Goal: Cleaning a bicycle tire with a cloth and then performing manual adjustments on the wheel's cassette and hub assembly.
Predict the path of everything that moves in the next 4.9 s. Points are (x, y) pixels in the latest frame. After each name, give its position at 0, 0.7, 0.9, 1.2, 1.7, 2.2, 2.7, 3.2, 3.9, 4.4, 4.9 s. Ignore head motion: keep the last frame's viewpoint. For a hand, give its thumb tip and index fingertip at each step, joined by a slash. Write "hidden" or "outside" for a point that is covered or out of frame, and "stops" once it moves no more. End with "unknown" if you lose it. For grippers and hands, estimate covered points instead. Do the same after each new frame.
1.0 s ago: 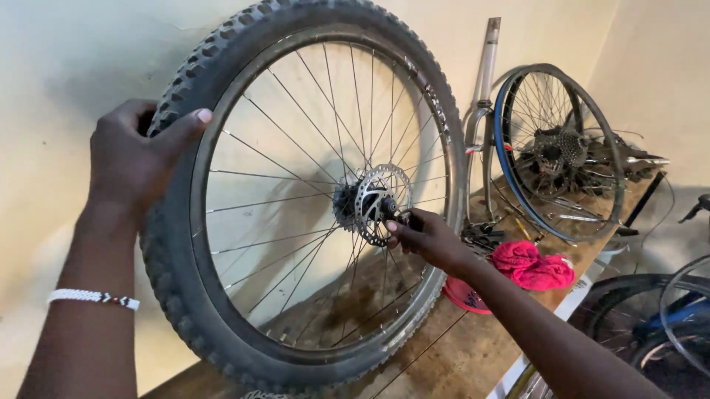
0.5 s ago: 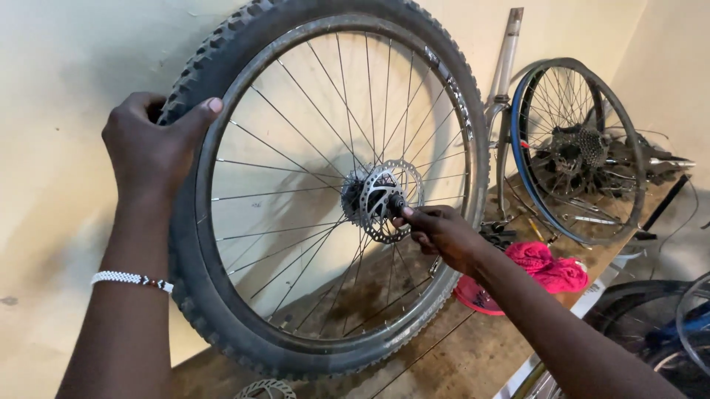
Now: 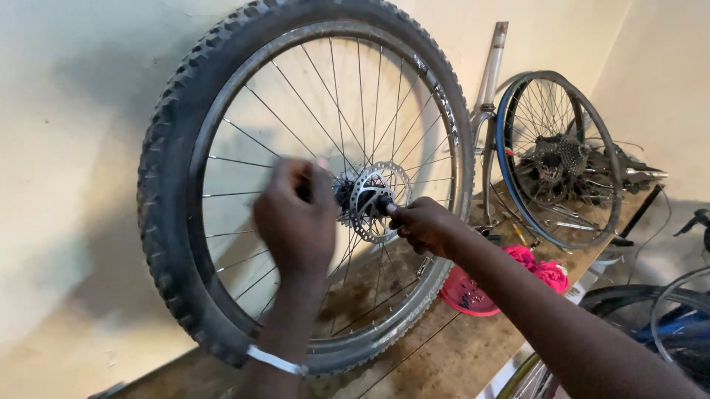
black folding multi-tool: (402, 216) (411, 222) (404, 224) (411, 230) (410, 228) (415, 236) (417, 226) (415, 228) (415, 224) (415, 232) (413, 232)
left hand: (316, 171)/(319, 173) (394, 228)/(401, 221) (384, 216)/(402, 216) (393, 213)/(405, 214) (394, 222)/(401, 226) (401, 214)/(410, 219) (402, 223)/(406, 227) (394, 207)/(414, 220) (396, 218)/(410, 226) (399, 221)/(408, 222) (400, 222)/(410, 222)
right hand: (386, 214)/(392, 228) (400, 221)/(406, 220) (405, 227)/(404, 219) (412, 234)/(409, 208) (409, 232)/(421, 233) (432, 238)/(425, 220) (421, 211)/(425, 226) (420, 233)/(424, 207) (417, 232)/(427, 223) (437, 222)/(425, 219) (415, 225)/(424, 240)

